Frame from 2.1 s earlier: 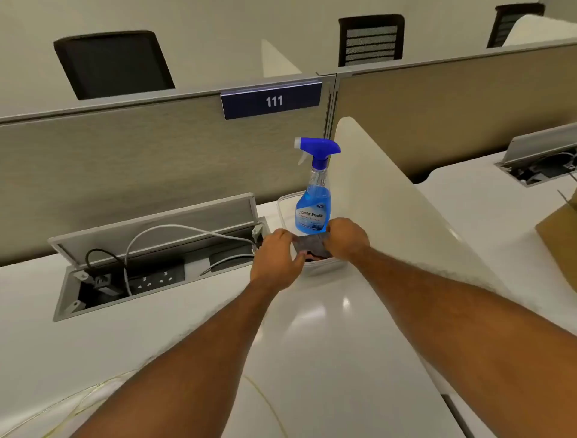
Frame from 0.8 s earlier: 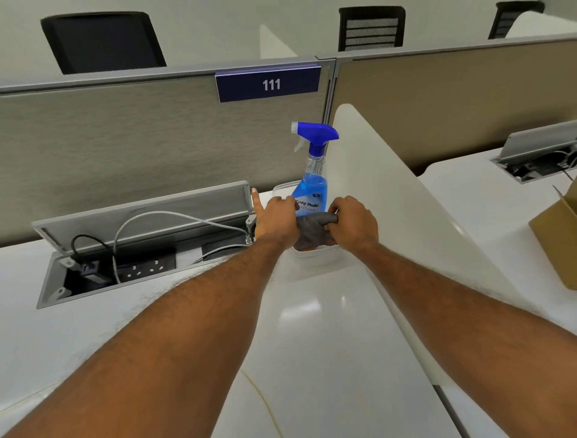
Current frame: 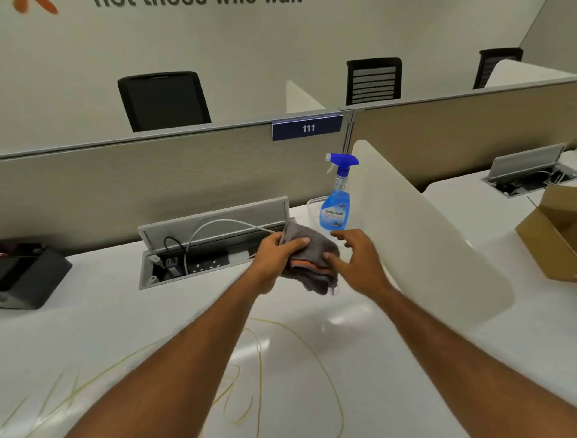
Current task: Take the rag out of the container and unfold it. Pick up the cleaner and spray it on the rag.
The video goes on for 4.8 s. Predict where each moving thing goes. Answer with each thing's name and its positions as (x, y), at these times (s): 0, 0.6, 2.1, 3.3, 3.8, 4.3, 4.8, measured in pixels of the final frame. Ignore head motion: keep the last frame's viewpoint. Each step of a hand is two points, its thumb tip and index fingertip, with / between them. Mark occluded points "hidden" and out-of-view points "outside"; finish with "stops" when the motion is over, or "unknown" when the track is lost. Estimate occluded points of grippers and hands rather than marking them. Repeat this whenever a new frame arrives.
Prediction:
gray cloth rag: (308, 257) (272, 296) (258, 292) (222, 305) (182, 345) (163, 369) (163, 377)
blue spray cleaner bottle: (337, 197) (337, 197) (337, 197) (324, 214) (299, 328) (280, 393) (282, 413)
left hand: (309, 240)/(303, 239) (262, 292)/(268, 276) (254, 286)/(260, 284) (211, 297)/(221, 292) (168, 341)/(183, 331) (141, 372)/(166, 351) (138, 379)/(161, 357)
right hand: (326, 254)/(331, 237) (264, 310)/(269, 283) (337, 201)/(349, 192) (311, 198)/(322, 179) (266, 299)/(276, 283) (244, 386)/(240, 363) (231, 384)/(236, 382)

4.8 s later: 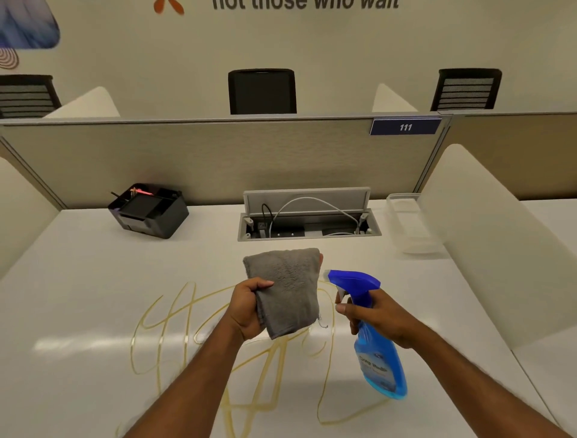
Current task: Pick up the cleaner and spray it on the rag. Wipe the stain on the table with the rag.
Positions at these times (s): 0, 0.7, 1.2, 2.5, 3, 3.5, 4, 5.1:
gray cloth rag: (286, 290) (270, 280) (271, 284) (319, 284) (326, 280) (321, 285) (309, 311) (294, 354)
blue spray cleaner bottle: (373, 339) (384, 343) (388, 338) (439, 264) (441, 255) stops
left hand: (273, 284)/(282, 278) (252, 273)/(260, 266) (251, 282)/(264, 269) (303, 280)/(312, 271) (312, 276)/(319, 268) (306, 280)/(313, 272) (302, 300)/(314, 295) (279, 342)/(287, 342)
right hand: (338, 306)/(341, 306) (348, 315)/(351, 312) (350, 306)/(357, 307) (437, 238)/(444, 239) (442, 223)/(450, 228) (436, 254)/(470, 255) (305, 357)/(316, 312) (312, 346)/(298, 342)

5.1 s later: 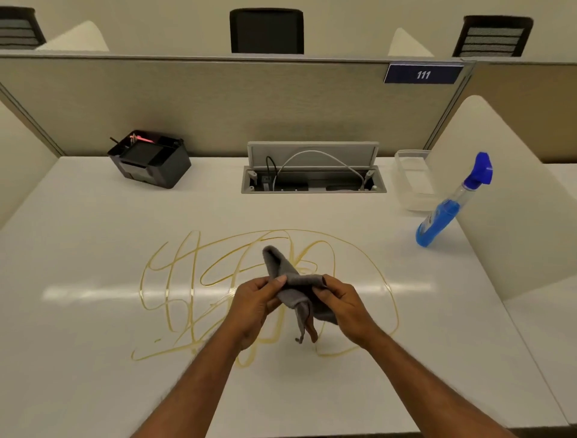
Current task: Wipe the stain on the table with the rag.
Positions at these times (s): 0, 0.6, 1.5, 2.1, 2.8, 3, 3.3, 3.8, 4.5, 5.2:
gray cloth rag: (298, 291) (298, 302) (286, 271) (285, 272) (280, 278) (302, 279) (254, 258) (269, 256) (253, 265) (246, 282)
left hand: (284, 279)/(292, 280) (254, 271)/(247, 272) (254, 289)/(246, 264) (194, 273)/(187, 255) (135, 278)/(128, 263) (129, 281)/(127, 267) stops
right hand: (315, 284)/(302, 280) (344, 257)/(342, 266) (272, 265)/(298, 242) (254, 254)/(286, 233) (253, 273)/(264, 247) (275, 268)/(288, 244) (226, 254)/(240, 230) (239, 247)/(259, 221) (222, 264)/(238, 236) (214, 287)/(226, 255)

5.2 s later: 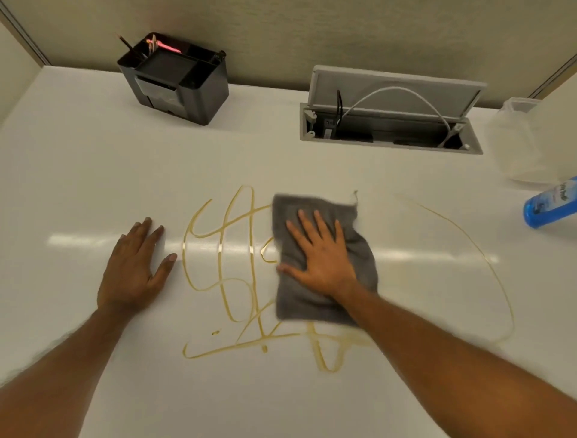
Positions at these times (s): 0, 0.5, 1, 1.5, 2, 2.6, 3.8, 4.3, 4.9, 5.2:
gray cloth rag: (323, 259) (322, 218) (331, 226) (310, 231) (276, 246) (263, 240) (261, 266) (205, 254) (187, 242) (265, 264)
left hand: (172, 255)/(160, 229) (171, 253)/(159, 228) (168, 253)/(158, 227) (167, 253)/(159, 227) (165, 253)/(159, 228) (160, 254)/(154, 229) (141, 246)/(127, 217) (127, 242)/(118, 214) (120, 241)/(109, 211) (122, 241)/(114, 212)
right hand: (282, 264)/(292, 222) (293, 195)/(308, 171) (308, 202)/(312, 180) (290, 203)/(292, 181) (242, 231)/(249, 198) (220, 234)/(222, 200) (228, 264)/(217, 234) (165, 259)/(160, 228) (143, 245)/(144, 218) (231, 254)/(229, 223)

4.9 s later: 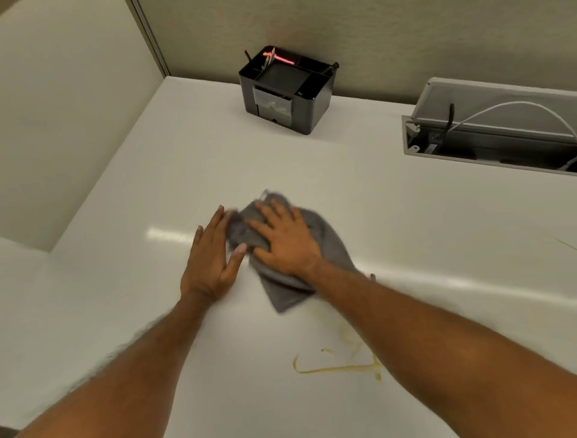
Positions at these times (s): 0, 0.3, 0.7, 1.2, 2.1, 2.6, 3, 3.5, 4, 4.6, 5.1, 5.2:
gray cloth rag: (293, 250) (375, 284) (307, 274) (338, 256) (426, 332) (415, 362) (363, 297) (384, 297) (392, 318) (388, 305) (379, 342) (339, 343)
left hand: (241, 243)/(229, 213) (244, 244)/(233, 214) (246, 248)/(235, 218) (247, 248)/(236, 218) (252, 255)/(246, 227) (267, 261)/(265, 231) (265, 257)/(264, 231) (261, 260)/(264, 237) (263, 263)/(264, 239) (259, 257)/(264, 239) stops
right hand: (255, 249)/(253, 222) (339, 268)/(335, 235) (267, 271)/(264, 237) (303, 247)/(308, 218) (391, 303)/(390, 266) (374, 338)/(365, 297) (329, 289)/(328, 253) (354, 276)/(361, 242) (359, 288)/(364, 254) (354, 282)/(357, 250) (342, 318)/(343, 279) (303, 333)/(305, 289)

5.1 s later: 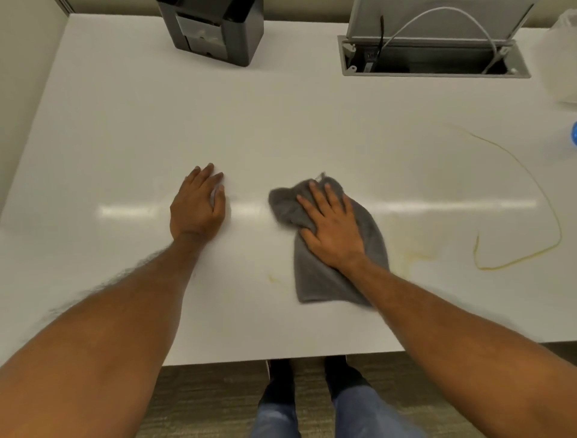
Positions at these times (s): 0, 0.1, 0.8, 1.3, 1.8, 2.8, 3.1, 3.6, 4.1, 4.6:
gray cloth rag: (335, 242) (303, 249) (278, 293) (276, 248) (310, 236) (376, 269) (349, 252) (404, 214) (437, 239) (421, 291)
left hand: (217, 189)/(220, 175) (216, 188)/(220, 175) (217, 188)/(219, 174) (216, 186)/(219, 174) (217, 187)/(220, 175) (255, 206)/(244, 184) (289, 205)/(273, 178) (289, 204)/(273, 179) (291, 203)/(275, 178) (296, 201)/(282, 177)
right hand: (302, 229)/(300, 198) (271, 247)/(267, 213) (235, 298)/(238, 252) (229, 245)/(251, 202) (269, 217)/(294, 182) (335, 252)/(347, 213) (311, 245)/(321, 206) (372, 191)/(392, 164) (398, 220)/(415, 188) (376, 280)/(384, 237)

